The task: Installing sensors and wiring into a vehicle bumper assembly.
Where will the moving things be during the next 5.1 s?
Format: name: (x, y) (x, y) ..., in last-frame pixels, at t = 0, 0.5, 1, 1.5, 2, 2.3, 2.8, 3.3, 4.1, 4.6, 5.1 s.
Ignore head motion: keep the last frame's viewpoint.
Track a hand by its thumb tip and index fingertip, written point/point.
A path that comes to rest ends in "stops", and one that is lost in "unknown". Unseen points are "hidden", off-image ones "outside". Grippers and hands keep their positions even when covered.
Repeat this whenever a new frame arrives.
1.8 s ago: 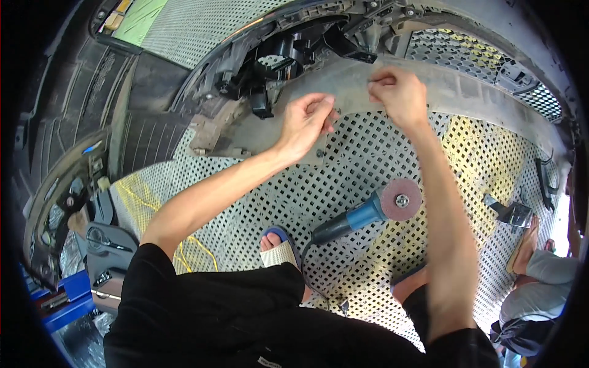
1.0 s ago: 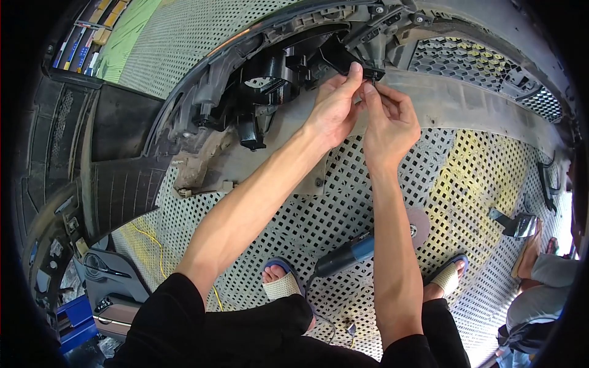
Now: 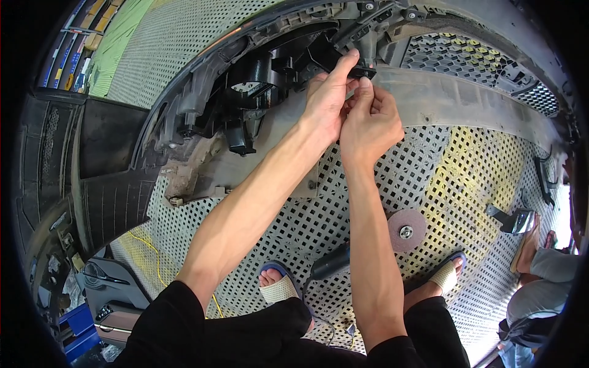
left hand: (351, 55)/(362, 72) (354, 55)/(363, 73) (348, 58)/(362, 74) (337, 58)/(358, 68) (344, 59)/(361, 73) (350, 58)/(363, 78) (355, 61)/(357, 70) (358, 64)/(359, 73) (356, 60)/(368, 78) (338, 58)/(357, 70) (342, 58)/(359, 70)
right hand: (366, 83)/(364, 93) (363, 76)/(358, 93) (366, 79)/(351, 89) (358, 80)/(360, 89) (355, 80)/(362, 83) (367, 80)/(355, 90) (360, 82)/(363, 92) (367, 79)/(365, 92) (371, 80)/(362, 93) (362, 76)/(344, 86) (361, 75)/(347, 89)

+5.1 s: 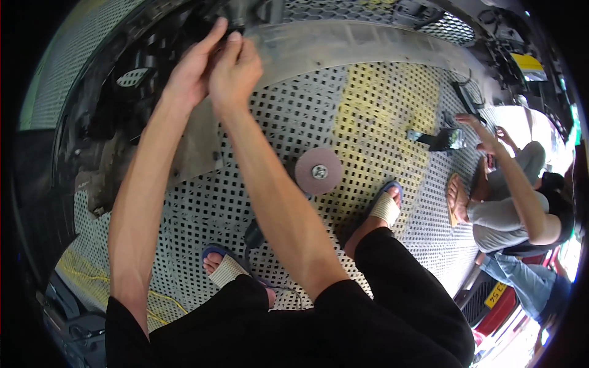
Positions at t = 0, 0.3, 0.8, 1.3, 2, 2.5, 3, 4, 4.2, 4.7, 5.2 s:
orange and black folding hex key set: hidden hidden hidden hidden (520, 144) (520, 144) (493, 128) (441, 106) (435, 115) (184, 107) (160, 87)
left hand: (218, 27)/(237, 33) (223, 5)/(229, 28) (215, 23)/(233, 33) (218, 19)/(220, 39) (223, 22)/(238, 34) (221, 25)/(242, 38) (255, 82)/(256, 73) (308, 137)/(304, 132) (301, 104)/(305, 100) (247, 61)/(263, 56) (244, 49)/(259, 38)
right hand: (236, 35)/(226, 53) (241, 28)/(222, 33) (227, 34)/(223, 45) (239, 32)/(227, 36) (243, 36)/(230, 41) (252, 34)/(232, 44) (465, 134)/(463, 143) (422, 115)/(426, 108) (361, 127)/(359, 103) (245, 99)/(262, 79) (251, 104)/(268, 81)

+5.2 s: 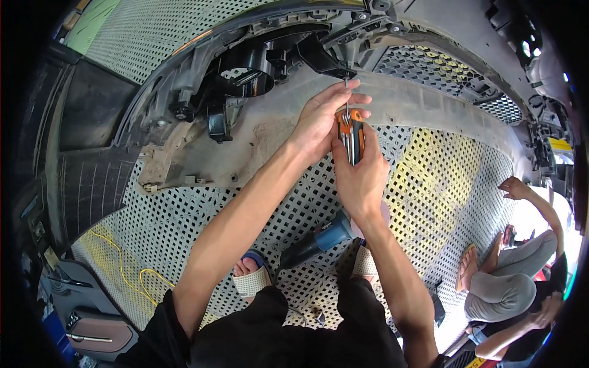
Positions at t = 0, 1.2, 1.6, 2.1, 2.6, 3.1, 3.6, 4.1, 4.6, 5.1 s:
orange and black folding hex key set: (351, 136) (381, 143) (382, 144) (373, 150) (371, 143) (366, 142) (338, 149) (208, 211) (189, 217) (177, 227)
left hand: (345, 92)/(358, 86) (353, 88)/(351, 88) (353, 84)/(350, 87) (350, 83)/(355, 91) (347, 81)/(350, 86) (349, 80)/(350, 85) (346, 96)/(351, 101) (229, 151)/(236, 144) (222, 148)/(233, 147) (224, 146)/(233, 146)
right hand: (339, 146)/(356, 130) (370, 134)/(339, 132) (337, 147)/(343, 138) (357, 138)/(337, 137) (350, 138)/(335, 137) (365, 134)/(334, 137) (322, 153)/(334, 158) (224, 210)/(235, 207) (208, 208)/(227, 210) (212, 201)/(211, 205)

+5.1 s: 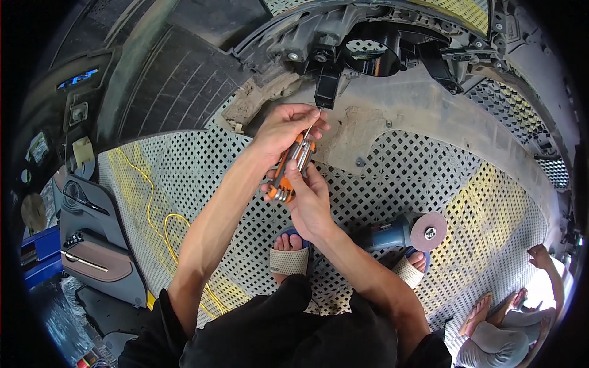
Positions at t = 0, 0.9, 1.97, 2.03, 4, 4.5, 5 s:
orange and black folding hex key set: (292, 167) (304, 164) (312, 161) (306, 166) (326, 153) (311, 156) (300, 149)
left hand: (319, 113)/(325, 117) (316, 111)/(325, 116) (312, 117)/(320, 118) (316, 121)/(324, 122) (340, 111)/(343, 112) (337, 113)/(338, 115) (325, 102)/(328, 104)
right hand: (292, 162)/(286, 167) (285, 165)/(301, 170) (304, 175)/(313, 173) (306, 175)/(304, 179) (322, 160)/(312, 157) (326, 159)/(308, 151) (316, 146)/(300, 147)

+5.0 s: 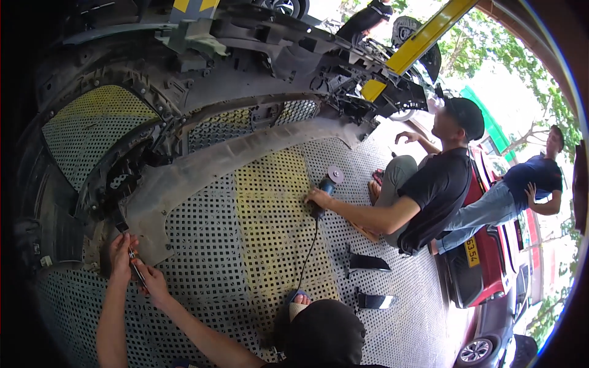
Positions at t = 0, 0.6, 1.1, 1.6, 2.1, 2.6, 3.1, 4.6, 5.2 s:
orange and black folding hex key set: (137, 271) (149, 267) (135, 267) (123, 248) (129, 247) (130, 247) (128, 248) (129, 243) (121, 245)
left hand: (127, 233)/(130, 234) (137, 230)/(139, 231) (112, 226)/(121, 221) (107, 209)/(117, 201) (108, 210)/(116, 199) (108, 209)/(117, 198) (106, 210)/(115, 198) (108, 201)/(117, 202) (107, 203)/(116, 202)
right hand: (140, 260)/(135, 270) (150, 258)/(145, 268) (132, 273)/(135, 267) (119, 256)/(126, 244) (126, 256)/(134, 242) (127, 257)/(133, 235) (128, 260)/(131, 236) (122, 256)/(131, 247) (124, 251)/(125, 249)

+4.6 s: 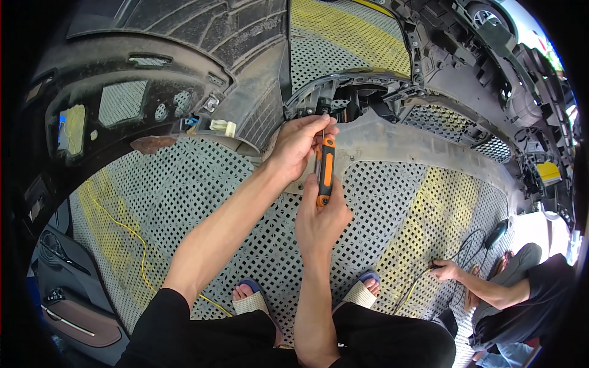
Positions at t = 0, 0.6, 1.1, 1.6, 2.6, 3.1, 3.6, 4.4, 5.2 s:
orange and black folding hex key set: (325, 168) (315, 165) (325, 169) (304, 169) (291, 152) (281, 157) (312, 166) (309, 167) (305, 166)
left hand: (324, 116)/(332, 123) (323, 116)/(331, 121) (328, 115)/(338, 124) (309, 115)/(317, 120) (298, 110)/(309, 110) (283, 110)/(294, 108) (315, 118)/(329, 118) stops
right hand: (314, 177)/(325, 174) (320, 175)/(316, 172) (334, 175)/(316, 175) (318, 174)/(297, 166) (310, 165)/(288, 160) (291, 161)/(299, 155) (309, 165)/(307, 165) (325, 165)/(303, 170) (322, 168)/(301, 162)

